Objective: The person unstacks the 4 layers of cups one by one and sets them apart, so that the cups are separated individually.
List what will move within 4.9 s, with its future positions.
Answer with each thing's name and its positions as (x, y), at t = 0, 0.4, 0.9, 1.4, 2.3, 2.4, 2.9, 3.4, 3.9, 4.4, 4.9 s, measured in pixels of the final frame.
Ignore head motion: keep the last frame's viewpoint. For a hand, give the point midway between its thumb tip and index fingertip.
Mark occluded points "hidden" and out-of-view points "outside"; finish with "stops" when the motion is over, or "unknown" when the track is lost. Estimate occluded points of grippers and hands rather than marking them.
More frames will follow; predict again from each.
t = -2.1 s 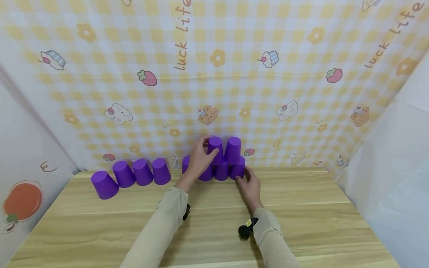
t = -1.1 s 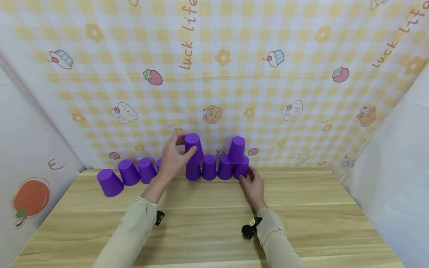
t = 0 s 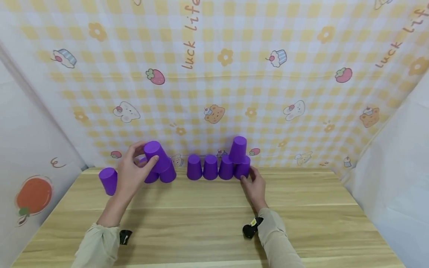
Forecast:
purple plastic cup: (157, 156) (141, 165) (131, 179) (131, 184) (127, 184) (127, 184) (127, 185) (123, 184) stops
left hand: (148, 151) (132, 161) (122, 176) (121, 180) (114, 181) (114, 181) (112, 175) (149, 157) (198, 151) (223, 149) (235, 145)

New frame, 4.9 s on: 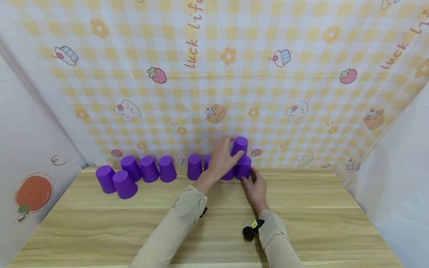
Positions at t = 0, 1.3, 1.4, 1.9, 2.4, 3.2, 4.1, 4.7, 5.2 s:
purple plastic cup: (239, 150) (230, 147) (227, 148) (216, 148) (197, 156) (156, 172) (145, 186) stops
left hand: (237, 145) (229, 142) (226, 142) (214, 142) (195, 152) (151, 167) (138, 183) (134, 182) (133, 176)

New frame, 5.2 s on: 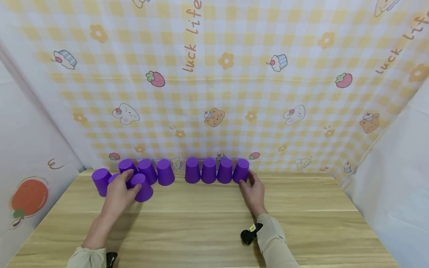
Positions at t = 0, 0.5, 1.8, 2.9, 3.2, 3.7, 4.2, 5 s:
purple plastic cup: (192, 170) (192, 170) (192, 169) (178, 175) (167, 179) (165, 183) (159, 186) (160, 185)
left hand: (130, 179) (146, 168) (188, 164) (177, 170) (165, 175) (161, 178) (155, 181) (154, 176)

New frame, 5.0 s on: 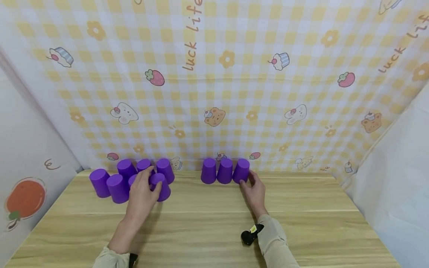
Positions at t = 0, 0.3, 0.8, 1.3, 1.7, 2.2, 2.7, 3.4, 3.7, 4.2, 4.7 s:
purple plastic cup: (208, 170) (208, 170) (208, 170) (209, 170) (209, 170) (210, 172) (187, 181) (138, 197) (117, 205) (100, 207) (95, 206)
left hand: (154, 177) (170, 177) (192, 173) (205, 167) (206, 165) (209, 168) (184, 176) (132, 191) (111, 199) (89, 201) (83, 201)

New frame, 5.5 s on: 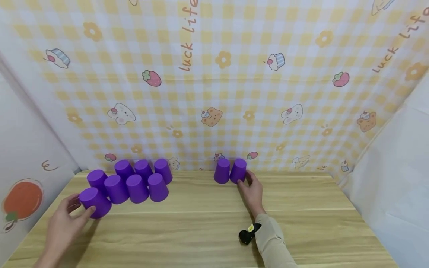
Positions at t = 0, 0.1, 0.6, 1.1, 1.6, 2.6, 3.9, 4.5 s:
purple plastic cup: (222, 170) (222, 170) (222, 170) (222, 170) (222, 170) (223, 171) (160, 194) (123, 205)
left hand: (78, 202) (74, 201) (100, 185) (155, 164) (209, 157) (223, 164) (154, 189) (114, 200)

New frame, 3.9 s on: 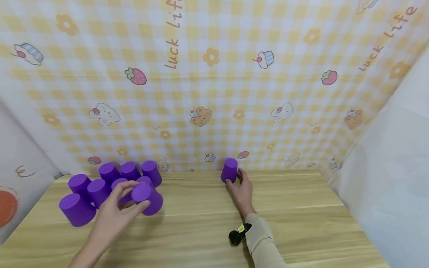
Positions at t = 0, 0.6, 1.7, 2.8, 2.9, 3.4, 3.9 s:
purple plastic cup: (147, 199) (107, 211) (101, 211) stops
purple plastic cup: (229, 170) (229, 170) (229, 170) (217, 169) (211, 170) (156, 197) (131, 208)
left hand: (140, 193) (97, 207) (89, 207) (86, 215) (88, 215) (94, 214) (97, 214)
right hand: (230, 175) (230, 176) (229, 175) (216, 174) (208, 176) (155, 200) (132, 212)

